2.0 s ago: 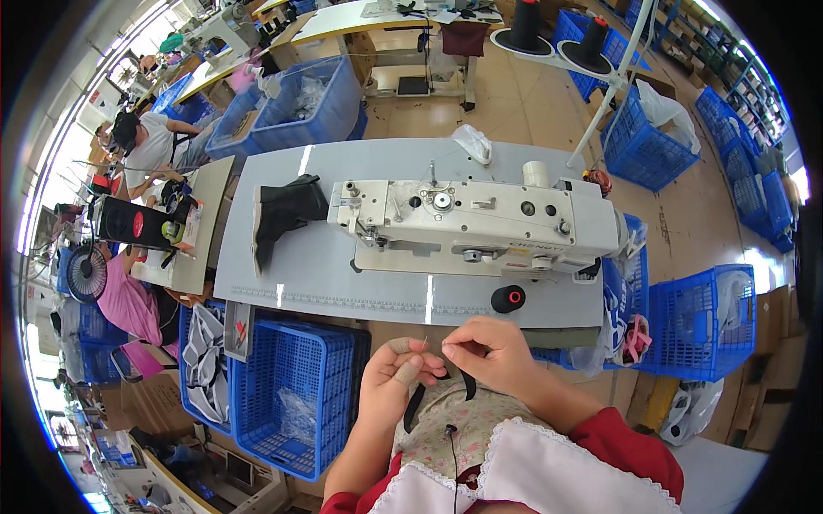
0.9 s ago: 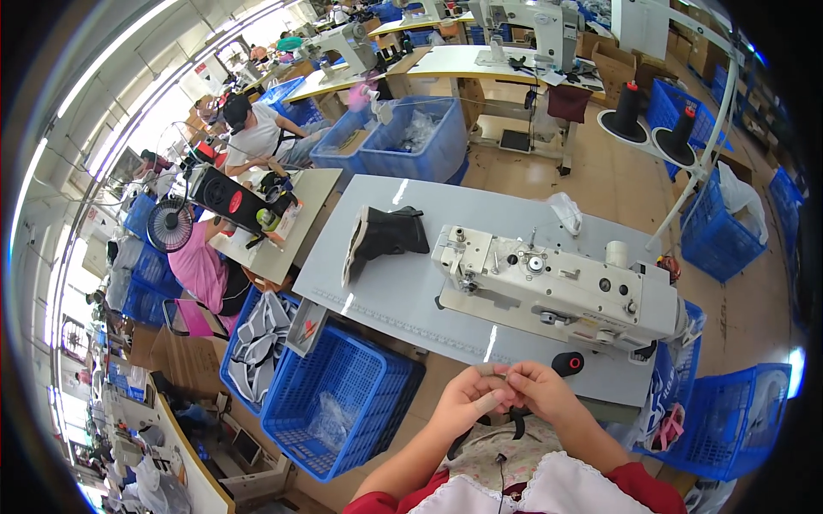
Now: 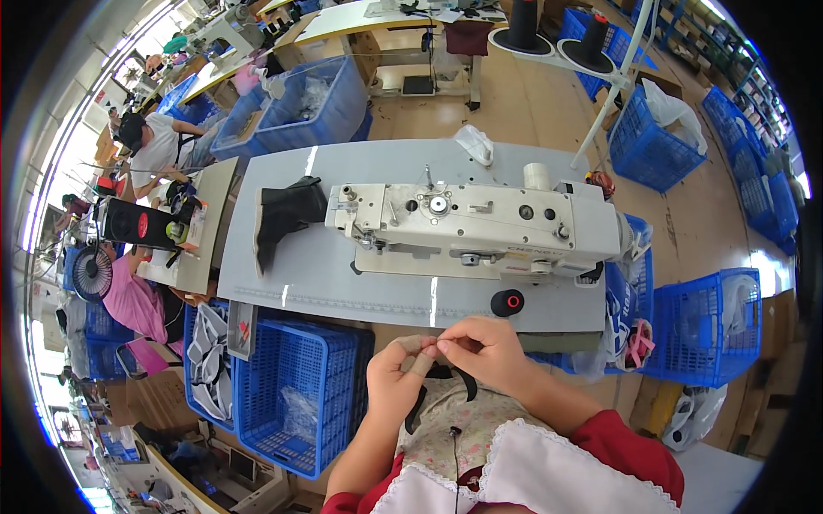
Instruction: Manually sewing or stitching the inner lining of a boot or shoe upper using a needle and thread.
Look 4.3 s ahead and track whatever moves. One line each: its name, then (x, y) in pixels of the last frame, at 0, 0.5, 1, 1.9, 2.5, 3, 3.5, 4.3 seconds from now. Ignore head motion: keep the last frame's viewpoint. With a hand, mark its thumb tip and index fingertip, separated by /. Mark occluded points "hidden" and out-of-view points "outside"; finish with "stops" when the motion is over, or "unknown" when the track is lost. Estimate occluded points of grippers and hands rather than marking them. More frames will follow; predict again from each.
sewing needle with black thread: (435, 343) (434, 342) (435, 342) (437, 343) (437, 344) (445, 346) (446, 356) (507, 365)
left hand: (432, 349)/(430, 342) (432, 352)/(429, 343) (433, 350)/(429, 344) (434, 351)/(432, 345) (437, 352)/(434, 346) (444, 359)/(442, 351) (441, 366)/(439, 360) (499, 371)/(501, 370)
right hand: (444, 347)/(446, 343) (441, 344)/(444, 341) (442, 345)/(445, 342) (446, 344)/(448, 343) (447, 346)/(447, 342) (451, 347)/(454, 344) (492, 298)/(486, 300) (511, 329)/(509, 330)

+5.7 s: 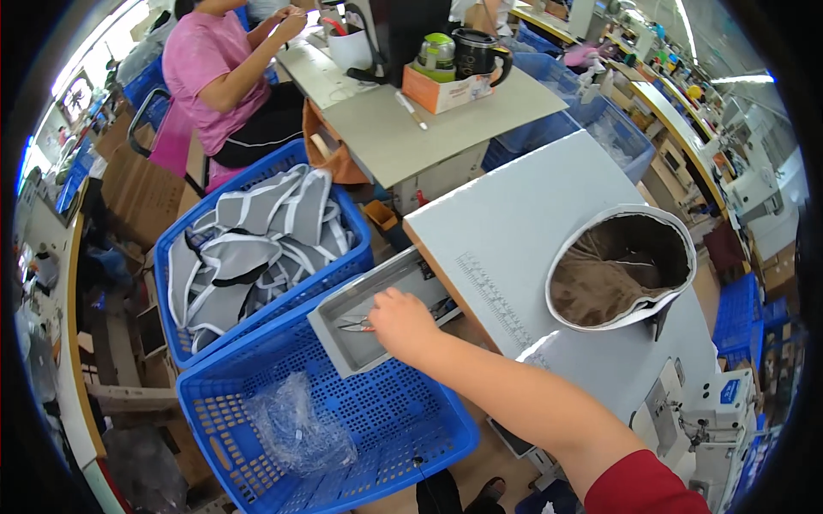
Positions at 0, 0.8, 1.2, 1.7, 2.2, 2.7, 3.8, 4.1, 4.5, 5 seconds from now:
orange thread snips: (363, 324) hidden hidden hidden outside outside outside outside stops
left hand: (572, 484)/(582, 475) outside unknown

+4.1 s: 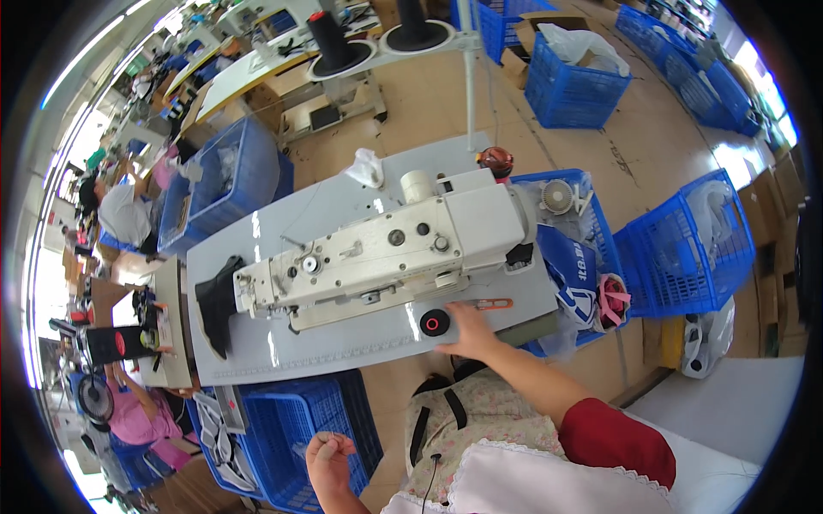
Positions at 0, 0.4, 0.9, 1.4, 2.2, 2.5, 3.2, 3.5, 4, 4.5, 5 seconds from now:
black thread spool with red core: (435, 323) (465, 356) (729, 284) hidden hidden hidden hidden hidden hidden hidden hidden
sewing needle with black thread: (334, 441) (396, 432) (496, 405) (588, 364) outside outside outside (308, 513) (236, 481) (194, 465) (193, 470)
left hand: (331, 442)/(334, 441) (368, 417)/(366, 416) (505, 364)/(503, 365) (587, 367)/(586, 369) outside outside outside outside (223, 490)/(228, 487) (186, 471)/(191, 469) (192, 473)/(196, 469)
right hand: (442, 345)/(449, 307) (458, 369)/(467, 344) (721, 280)/(735, 285) (699, 280)/(707, 286) (521, 472)/(501, 475) outside outside outside/(336, 512) (289, 471)/(305, 483) (231, 438)/(232, 435) (210, 412)/(217, 415)

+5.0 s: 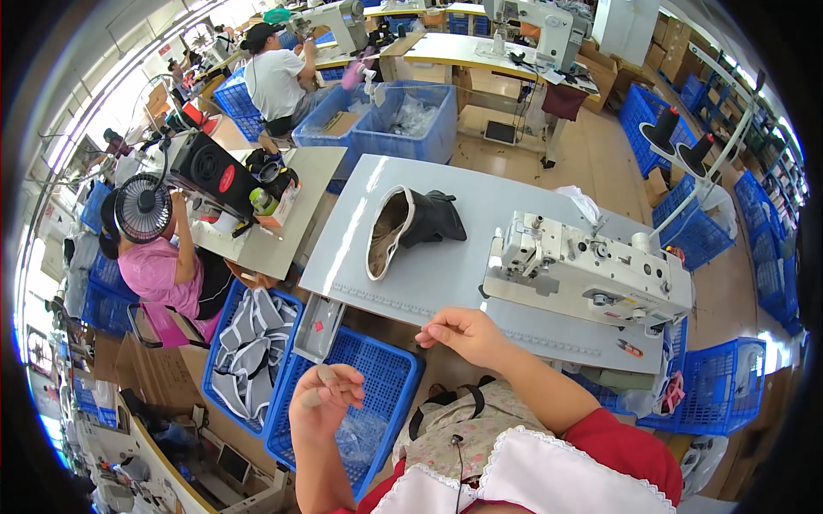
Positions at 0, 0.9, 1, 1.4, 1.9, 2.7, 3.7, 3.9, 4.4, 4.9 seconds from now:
sewing needle with black thread: (324, 387) (306, 332) (304, 326) (302, 296) (303, 282) (291, 267) (413, 288) (395, 306) (418, 305) (414, 306)
left hand: (324, 391)/(336, 387) (301, 331)/(317, 331) (301, 322)/(318, 322) (300, 297)/(318, 300) (307, 284)/(326, 287) (288, 270)/(304, 272) (369, 365)/(372, 355) (397, 335)/(396, 298) (425, 309)/(436, 313) (414, 317)/(419, 329)
right hand: (437, 323)/(426, 330) (438, 325)/(437, 340) (431, 327)/(430, 342) (418, 326)/(414, 342) (404, 326)/(399, 340) (393, 331)/(389, 348) (417, 267)/(427, 278) (401, 294)/(417, 297) (414, 290)/(428, 301) (410, 292)/(420, 300)

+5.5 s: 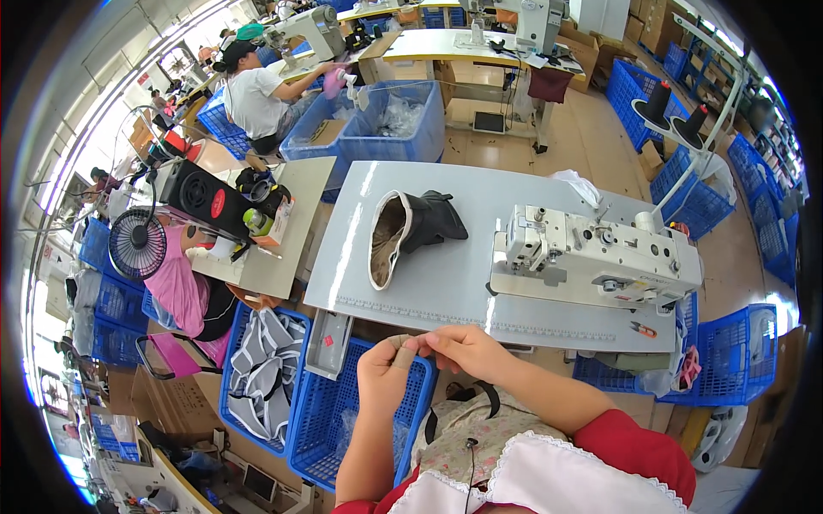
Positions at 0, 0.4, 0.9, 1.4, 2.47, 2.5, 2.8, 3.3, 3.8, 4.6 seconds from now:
sewing needle with black thread: (419, 339) (424, 356) (431, 365) (434, 373) (433, 378) (433, 377) (431, 379) (429, 378) (428, 360) (456, 372)
left hand: (416, 340)/(422, 342) (434, 364)/(428, 365) (441, 376)/(440, 367) (425, 364)/(439, 364) (421, 361)/(423, 366) (420, 363)/(422, 367) (425, 368)/(423, 369) (423, 366)/(420, 366) (424, 361)/(421, 362) (429, 367)/(435, 347)
right hand: (431, 338)/(424, 355) (429, 347)/(420, 356) (436, 358)/(432, 360) (444, 378)/(441, 379) (446, 394)/(449, 392) (446, 394)/(448, 392) (445, 395)/(447, 393) (444, 396)/(439, 392) (436, 365)/(430, 372) (461, 371)/(461, 379)

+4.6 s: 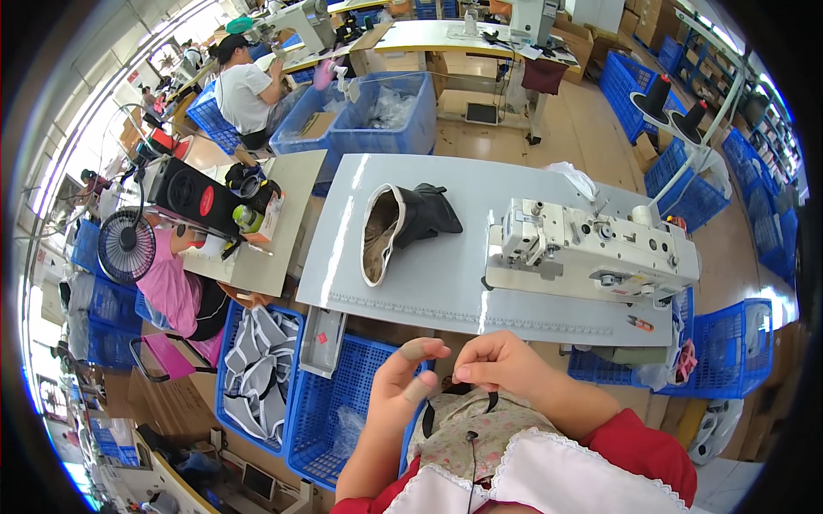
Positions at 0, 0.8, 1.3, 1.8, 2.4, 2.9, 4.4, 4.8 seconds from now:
sewing needle with black thread: (454, 374) (464, 382) (462, 378) (455, 374) (450, 373) (453, 367) (448, 361) (440, 361)
left hand: (426, 369)/(432, 347) (456, 384)/(462, 386) (453, 381)/(460, 385) (447, 377)/(450, 377) (444, 374)/(448, 377) (449, 377)/(448, 365) (446, 367)/(449, 367) (441, 368)/(436, 371)
right hand: (459, 373)/(459, 380) (470, 376)/(468, 381) (468, 373)/(467, 378) (459, 372)/(460, 376) (459, 374)/(457, 372) (462, 368)/(459, 368) (458, 360)/(459, 358) (452, 363)/(450, 359)

